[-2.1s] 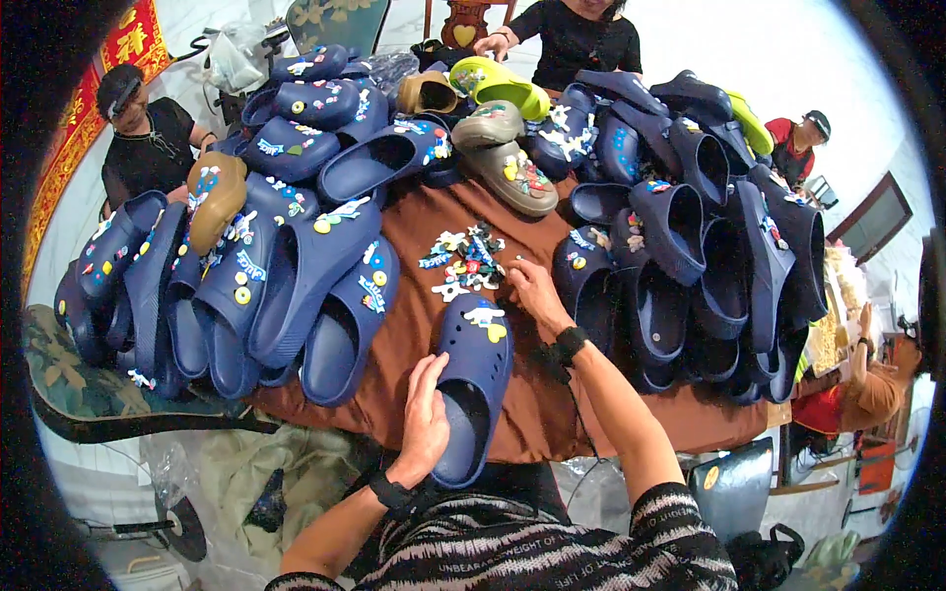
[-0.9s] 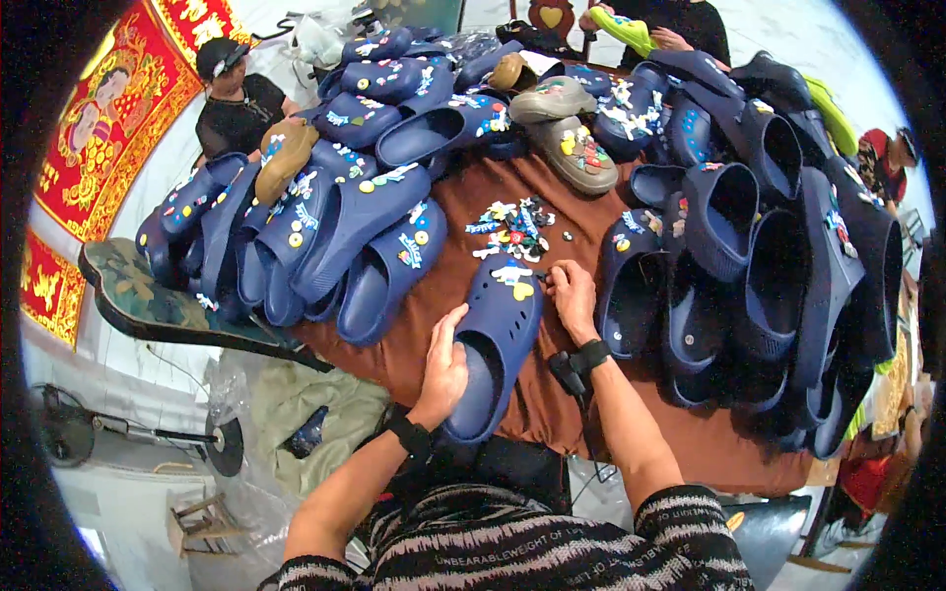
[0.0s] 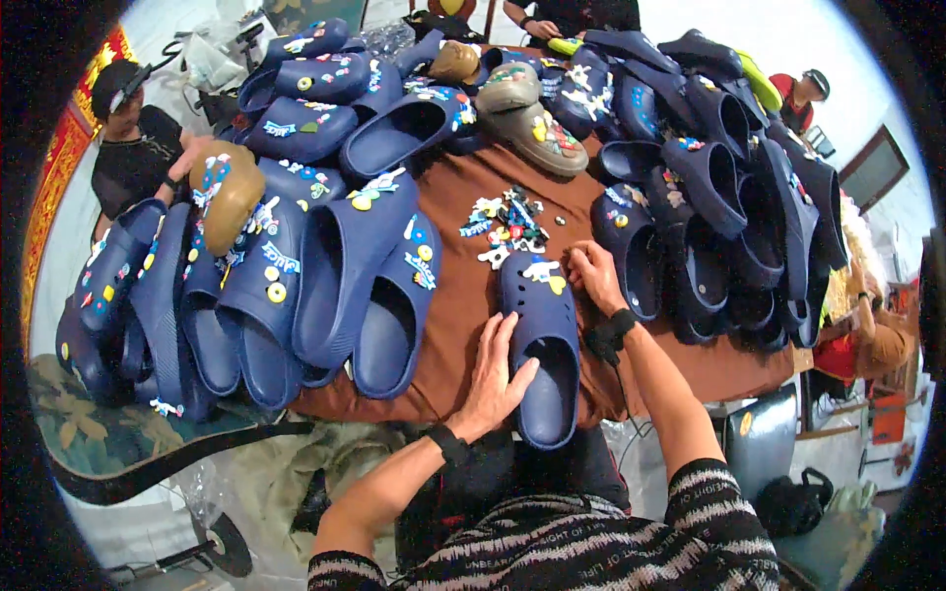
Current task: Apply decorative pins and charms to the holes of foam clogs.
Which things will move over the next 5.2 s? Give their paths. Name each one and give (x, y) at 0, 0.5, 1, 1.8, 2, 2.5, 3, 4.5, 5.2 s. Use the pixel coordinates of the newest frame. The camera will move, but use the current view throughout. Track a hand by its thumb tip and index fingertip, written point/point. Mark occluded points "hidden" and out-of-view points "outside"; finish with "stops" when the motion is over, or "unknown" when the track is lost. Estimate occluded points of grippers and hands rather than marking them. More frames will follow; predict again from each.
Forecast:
round brown charm: (569, 267) (571, 264) (576, 278) (556, 359) (538, 372) (345, 384) hidden hidden hidden
small black and white charm: hidden hidden hidden hidden hidden hidden hidden (535, 281) (511, 311)
left hand: (530, 364)/(509, 315) (523, 348)/(501, 306) (512, 345)/(485, 305) (552, 368)/(545, 364) (534, 380)/(530, 374) (344, 393)/(339, 391) (347, 379)/(345, 361) (537, 298)/(528, 284) (510, 308)/(511, 317)
right hand: (574, 250)/(569, 252) (583, 254)/(568, 252) (588, 272)/(571, 258) (567, 370)/(558, 358) (548, 378)/(541, 373) (604, 332)/(599, 338) (596, 334)/(591, 340) (546, 276)/(542, 293) (537, 309)/(546, 325)

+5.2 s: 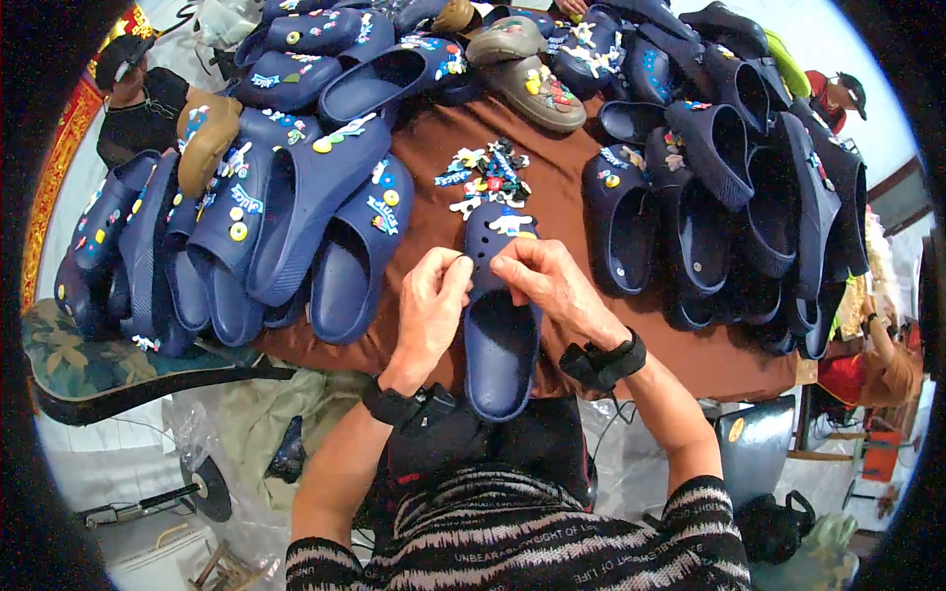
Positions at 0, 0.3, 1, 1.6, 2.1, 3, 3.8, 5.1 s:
small black and white charm: (469, 263) (462, 274) (449, 294) (419, 325) (310, 301) hidden hidden hidden
green charm: hidden hidden hidden (551, 235) (568, 262) (573, 282) (535, 263) (534, 264)
left hand: (466, 259)/(469, 270) (432, 278)/(437, 291) (445, 295)/(450, 303) (415, 332)/(418, 329) (311, 310)/(307, 301) (355, 330)/(358, 312) (466, 301)/(478, 256) (467, 301)/(478, 257)
right hand: (493, 263)/(506, 282) (563, 165)/(564, 161) (639, 127)/(644, 128) (564, 229)/(562, 240) (578, 256)/(575, 265) (579, 275)/(573, 274) (535, 263)/(541, 280) (527, 219)/(525, 210)

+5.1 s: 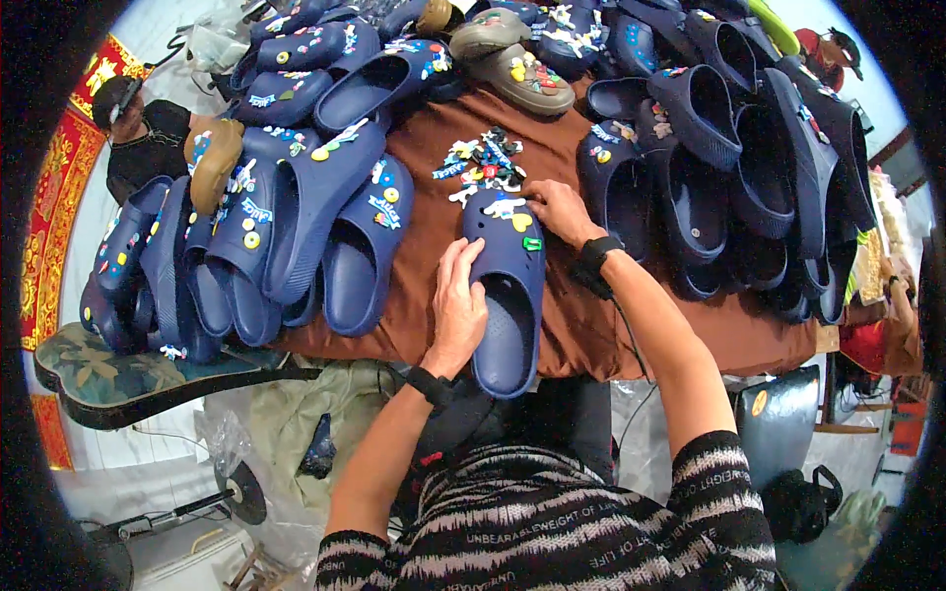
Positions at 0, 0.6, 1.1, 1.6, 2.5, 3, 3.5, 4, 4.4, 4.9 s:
round black charm: (526, 198) (539, 210) (538, 194) (500, 140) hidden hidden hidden hidden hidden hidden
left hand: (470, 286)/(477, 243) (471, 284)/(477, 242) (470, 287)/(478, 243) (475, 292)/(479, 247) (470, 289)/(475, 245) (473, 289)/(478, 246) (470, 290)/(474, 245) (467, 290)/(471, 245) (473, 290)/(480, 243) (509, 268)/(507, 248)
right hand: (525, 203)/(524, 194) (543, 213)/(545, 205) (540, 200)/(539, 200) (501, 161)/(508, 153) (535, 255)/(539, 264) (528, 258)/(544, 267) (520, 266)/(552, 260) (510, 254)/(548, 250) (525, 180)/(521, 165) (536, 178)/(531, 185)

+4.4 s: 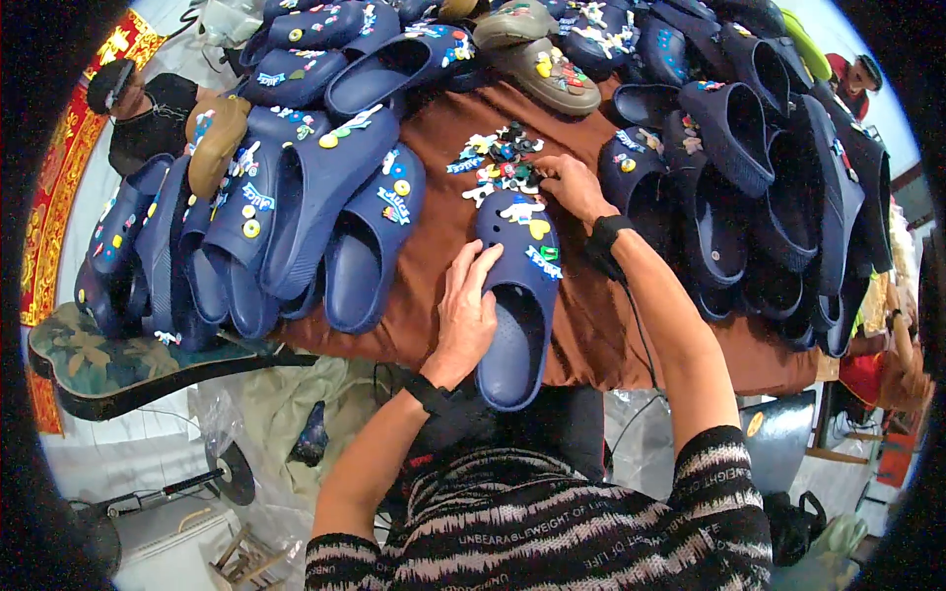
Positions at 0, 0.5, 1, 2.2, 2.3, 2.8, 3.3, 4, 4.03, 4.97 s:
small white charm with black back: hidden (554, 180) (565, 276) (537, 278) (544, 278) stops
small pink and white charm: hidden hidden hidden hidden hidden hidden (542, 200) (550, 184) (550, 184) (504, 211)
left hand: (482, 294)/(494, 247) (523, 277)/(522, 254) (515, 270)/(519, 257) (507, 266)/(517, 262) (509, 266)/(517, 258) (510, 268)/(518, 257) (510, 267)/(517, 257) (514, 268)/(518, 259) (513, 268)/(518, 259) (518, 271)/(478, 231)
right hand: (544, 181)/(540, 164) (557, 182)/(551, 187) (569, 285)/(570, 281) (543, 298)/(538, 284) (548, 296)/(546, 280) (552, 206)/(546, 194) (542, 197)/(544, 192) (551, 180)/(560, 178) (554, 178)/(562, 178) (518, 220)/(514, 206)

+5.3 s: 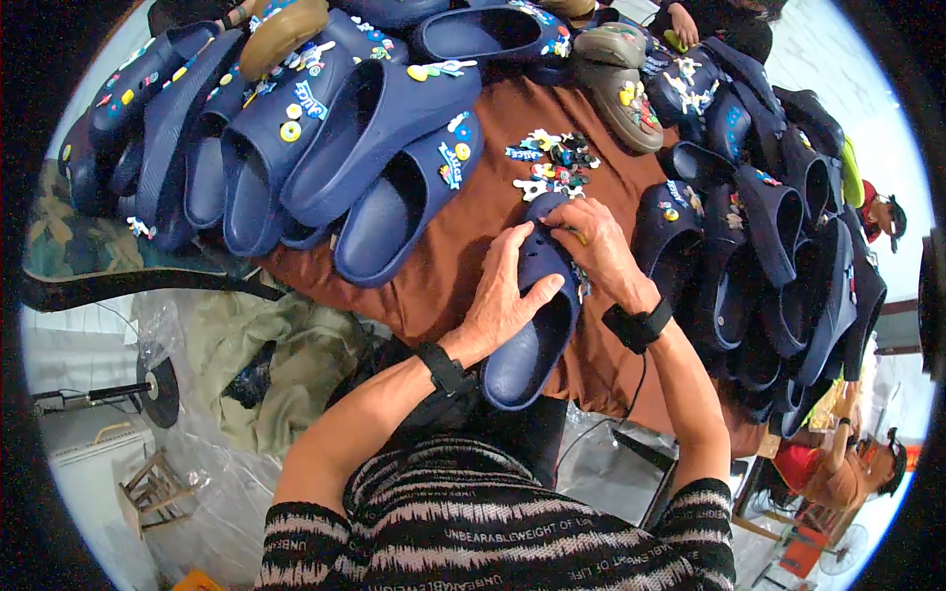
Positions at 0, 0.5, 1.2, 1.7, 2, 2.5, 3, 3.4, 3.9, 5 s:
small blue charm: hidden hidden hidden hidden hidden hidden hidden (562, 177) (572, 195) (550, 191)
left hand: (558, 281)/(525, 223) (560, 284)/(529, 226) (559, 280)/(530, 225) (557, 279)/(530, 226) (555, 283)/(533, 229) (554, 276)/(541, 227) (556, 271)/(545, 231) (555, 236)/(548, 226) (557, 218)/(548, 213) (552, 245)/(544, 221)
right hand: (557, 236)/(553, 225) (563, 245)/(546, 234) (557, 233)/(550, 224) (569, 250)/(547, 233) (567, 251)/(542, 231) (594, 209)/(586, 200) (563, 181)/(567, 172) (565, 176)/(569, 180) (577, 193)/(576, 197) (553, 197)/(558, 198)

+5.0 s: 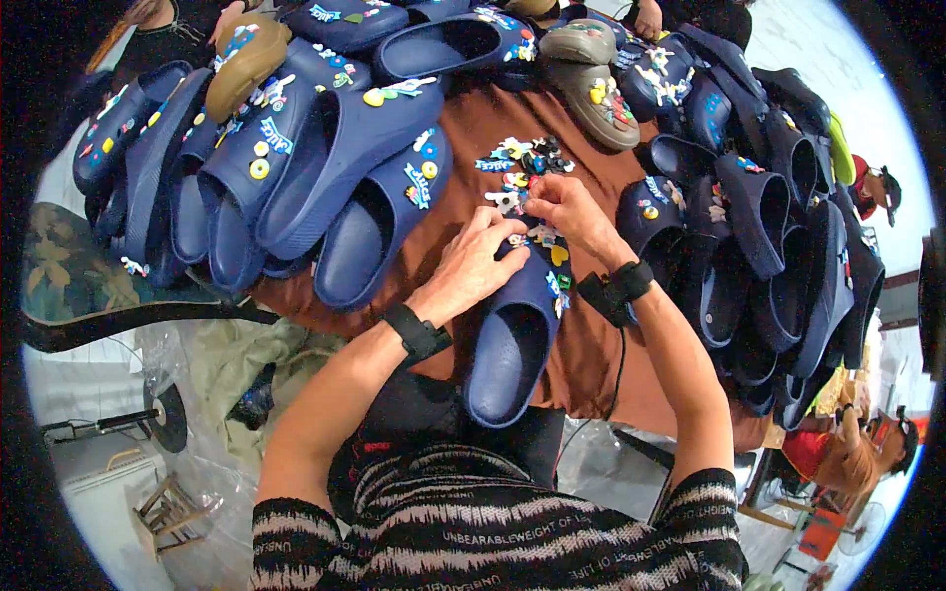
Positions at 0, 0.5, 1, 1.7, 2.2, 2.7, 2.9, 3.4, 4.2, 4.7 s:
small blue charm: (522, 199) (524, 216) (521, 226) (531, 234) (533, 235) (531, 230) stops
small gray-white charm: hidden hidden hidden hidden hidden hidden hidden hidden (558, 197) (543, 230)
left hand: (525, 255)/(517, 231) (522, 248)/(519, 233) (521, 244)/(512, 226) (523, 245)/(522, 225) (522, 248)/(521, 231) (522, 245)/(519, 216) (520, 248)/(520, 222) (533, 248)/(533, 225) (532, 256)/(526, 219) (511, 320)/(491, 263)
right hand: (526, 205)/(531, 206) (528, 222)/(532, 217) (525, 232)/(540, 230) (545, 238)/(538, 230) (543, 244)/(536, 227) (551, 236)/(540, 219) (547, 240)/(534, 228) (563, 241)/(554, 227) (554, 209)/(566, 194) (548, 240)/(552, 225)

